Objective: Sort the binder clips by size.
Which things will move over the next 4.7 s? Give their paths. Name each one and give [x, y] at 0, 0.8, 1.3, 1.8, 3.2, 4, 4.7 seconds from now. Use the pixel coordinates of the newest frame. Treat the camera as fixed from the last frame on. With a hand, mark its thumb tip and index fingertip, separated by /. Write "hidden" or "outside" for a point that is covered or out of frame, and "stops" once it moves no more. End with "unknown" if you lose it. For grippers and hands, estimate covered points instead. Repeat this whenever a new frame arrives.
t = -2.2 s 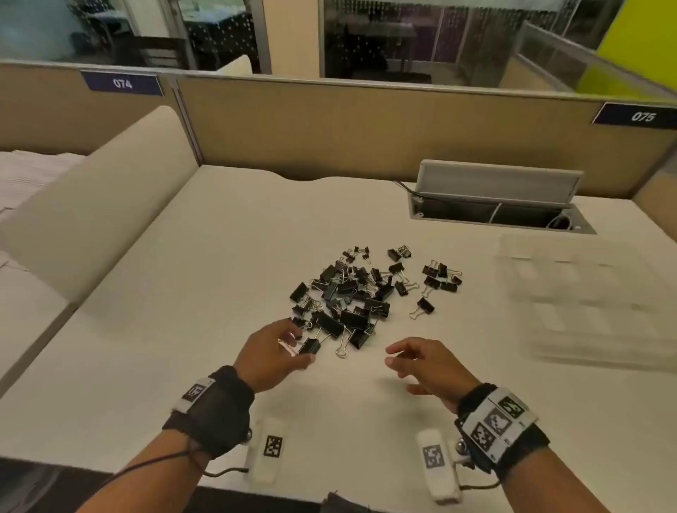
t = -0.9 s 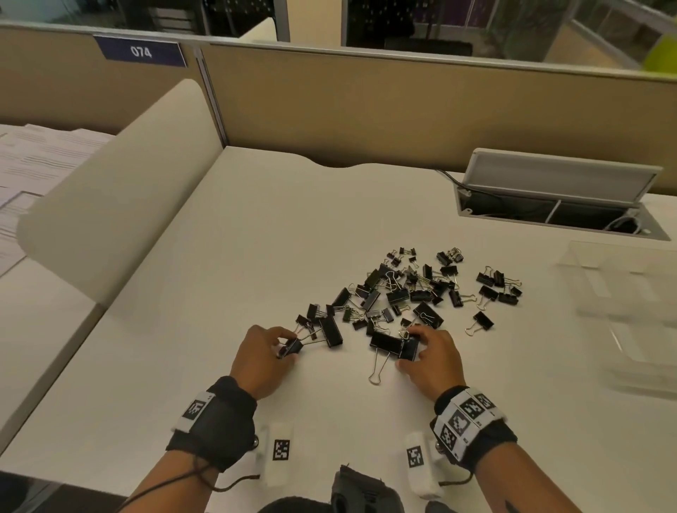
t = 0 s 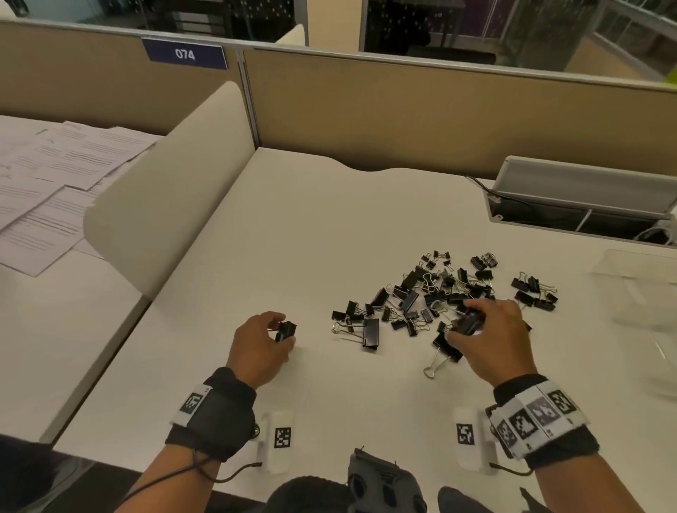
large black binder clip: [286, 331] [266, 340] [254, 297] stops
large black binder clip: [370, 333] [370, 333] [366, 354] [318, 368] [311, 371] stops
large black binder clip: [469, 323] [293, 361] [293, 361] [293, 361] [360, 341] [264, 338] [263, 335]
large black binder clip: [447, 346] [448, 347] [448, 347] [448, 347] [473, 316] [424, 297] [315, 372]
left hand: [291, 336]/[284, 315] [281, 344]/[271, 318] [294, 338]/[287, 317] [314, 329]/[308, 307] [369, 347]/[346, 314] [281, 347]/[265, 319] [272, 353]/[263, 318]
right hand: [447, 338]/[463, 304] [348, 342]/[361, 313] [357, 371]/[371, 342] [314, 386]/[333, 345] [480, 329]/[461, 302] [414, 313]/[416, 281] [298, 396]/[312, 331]

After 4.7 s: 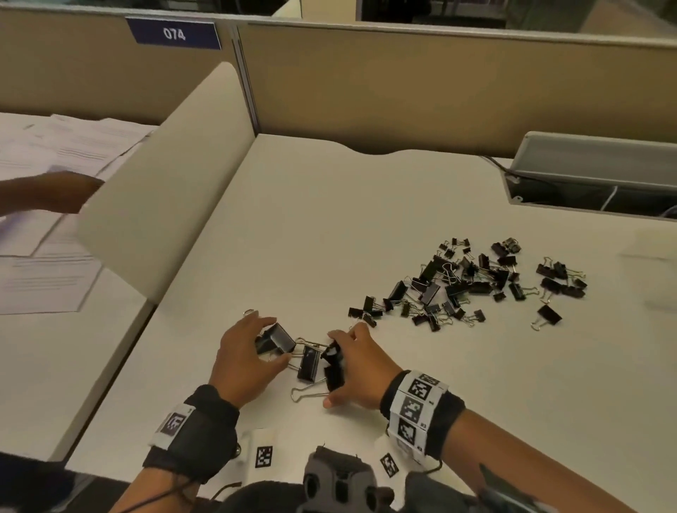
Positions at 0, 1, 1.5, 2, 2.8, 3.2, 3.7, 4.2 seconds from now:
large black binder clip: [309, 365] [277, 323] [276, 328] [274, 333] stops
large black binder clip: [277, 338] [271, 301] [281, 303] [290, 304] stops
large black binder clip: [334, 376] [293, 335] [296, 335] stops
bunch of small black binder clips: [366, 311] [366, 311] [366, 311] [391, 334] [394, 360] [402, 358] [431, 365] [437, 365]
left hand: [288, 356]/[275, 319] [289, 346]/[274, 276] [364, 328]/[347, 274] [402, 346]/[404, 320] [395, 396]/[382, 345] [409, 395]/[400, 322] [447, 387]/[439, 332] [452, 398]/[433, 325]
right hand: [319, 402]/[328, 331] [291, 320]/[300, 297] [440, 330]/[441, 307] [469, 359]/[467, 336] [446, 361]/[421, 332] [454, 350]/[433, 322] [475, 365]/[450, 333] [475, 367]/[443, 343]

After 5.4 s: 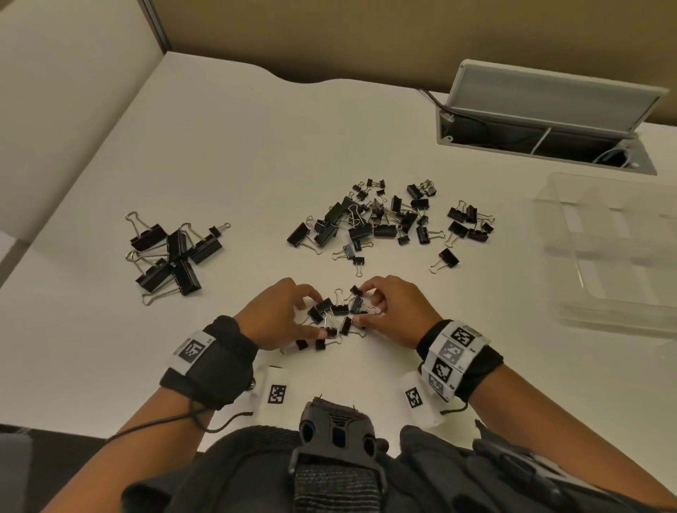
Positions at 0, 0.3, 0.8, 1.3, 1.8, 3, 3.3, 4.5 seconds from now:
bunch of small black binder clips: [335, 315] [334, 323] [331, 326] [315, 328] [315, 325] [313, 327] [313, 327] [372, 337]
small black binder clip: hidden hidden hidden hidden [346, 294] [345, 294] [315, 274] [268, 276]
left hand: [328, 331]/[324, 300] [335, 314]/[329, 302] [290, 284]/[300, 281] [280, 280]/[275, 274] [296, 304]/[281, 285] [299, 356]/[298, 287] [295, 356]/[290, 292] [366, 363]/[368, 302]
right hand: [354, 314]/[359, 290] [368, 308]/[363, 301] [370, 295]/[369, 291] [323, 303]/[315, 294] [352, 331]/[354, 316] [352, 287]/[350, 277] [316, 270]/[315, 265] [394, 338]/[378, 308]

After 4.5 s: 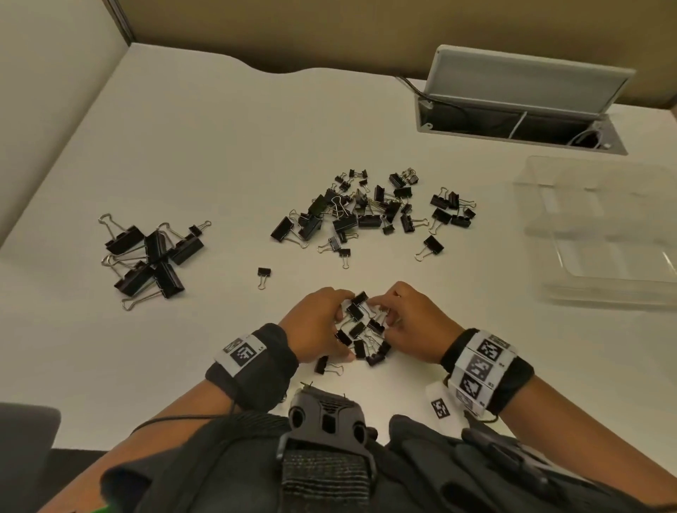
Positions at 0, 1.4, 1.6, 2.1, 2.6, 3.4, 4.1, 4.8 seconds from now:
small black binder clip: [345, 254] [265, 276] [256, 281] stops
small black binder clip: hidden hidden hidden hidden [389, 238] [323, 274] [274, 284] [260, 281]
left hand: [357, 354]/[356, 293] [235, 267]/[231, 252] [253, 273]/[252, 257] [333, 278]/[333, 250] [317, 319]/[300, 297] [308, 341]/[307, 318] [298, 346]/[299, 322] [307, 335]/[313, 323]
right hand: [384, 327]/[366, 299] [268, 278]/[265, 267] [321, 239]/[312, 235] [372, 255]/[361, 248] [409, 246]/[392, 233] [327, 270]/[313, 263] [276, 293]/[272, 264] [400, 290]/[387, 271]

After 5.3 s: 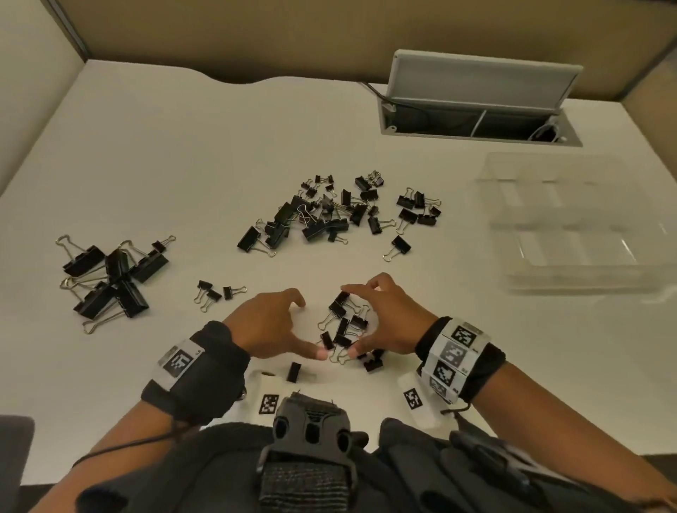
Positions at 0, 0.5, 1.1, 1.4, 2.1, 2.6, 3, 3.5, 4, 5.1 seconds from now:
bunch of small black binder clips: [349, 328] [347, 325] [426, 308] [420, 323] stops
medium black binder clip: [249, 239] [249, 239] [249, 239] [249, 239] [256, 235] [290, 306] stops
medium black binder clip: [401, 244] [401, 244] [401, 244] [401, 244] [344, 285] [344, 272] stops
medium black binder clip: hidden hidden hidden [279, 236] [279, 236] [256, 235] [255, 247] [251, 244] [212, 184] [224, 171]
medium black binder clip: hidden hidden hidden hidden hidden hidden [276, 229] [308, 234] [308, 180] [254, 174]
medium black binder clip: hidden hidden hidden hidden hidden hidden hidden hidden [286, 215] [299, 224]
left hand: [326, 354]/[310, 308] [341, 352]/[335, 300] [420, 318]/[413, 289] [399, 277]/[388, 259] [277, 248]/[257, 214] [255, 243]/[258, 226] [259, 258]/[261, 235] [240, 246]/[247, 233] [223, 192]/[211, 167] [301, 232]/[312, 215]
right hand: [348, 351]/[343, 283] [353, 357]/[336, 291] [422, 330]/[417, 284] [421, 271]/[424, 236] [336, 275]/[341, 271] [324, 266]/[329, 246] [284, 258]/[258, 235] [301, 233]/[296, 221] [294, 185]/[296, 173] [337, 200]/[332, 196]

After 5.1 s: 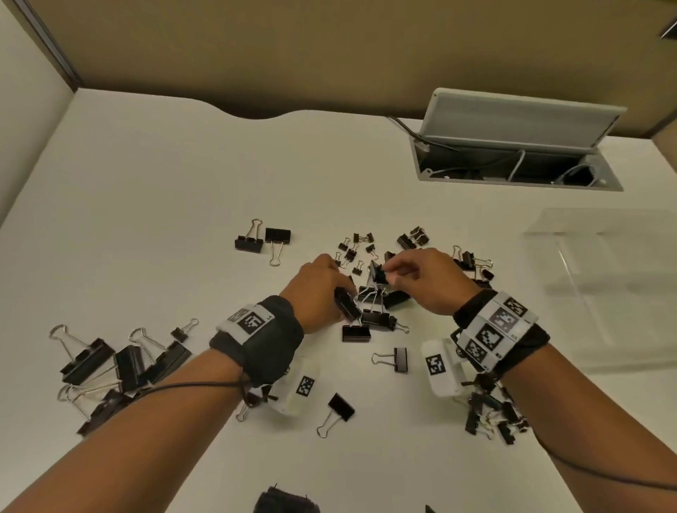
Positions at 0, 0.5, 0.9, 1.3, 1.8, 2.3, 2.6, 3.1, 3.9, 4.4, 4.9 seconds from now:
medium black binder clip: [346, 304] [266, 234] [235, 229] [242, 224] [242, 224] [242, 224] hidden hidden hidden hidden hidden
medium black binder clip: [378, 319] [380, 322] [298, 263] [283, 249] stops
medium black binder clip: hidden [324, 293] [324, 293] [324, 293] [329, 289] [310, 277] [231, 217] [262, 221] stops
medium black binder clip: [355, 333] [355, 333] [355, 333] [355, 333] [355, 333] [344, 326] [291, 255] [275, 257] stops
left hand: [346, 310]/[357, 288] [274, 244]/[259, 235] [238, 239]/[230, 233] [248, 264]/[239, 239] [338, 323]/[336, 266] [318, 292]/[310, 264] [250, 231]/[229, 212] [279, 234]/[262, 204] [386, 286]/[377, 254] [360, 293]/[352, 259] [383, 296]/[376, 281]
right hand: [390, 276]/[382, 269] [379, 332]/[366, 305] [300, 267]/[287, 254] [309, 249]/[294, 236] [378, 330]/[371, 300] [349, 328]/[343, 322] [303, 255]/[297, 251] [368, 258]/[357, 248] [435, 290]/[427, 274] [430, 290]/[417, 269] [377, 310]/[395, 280]

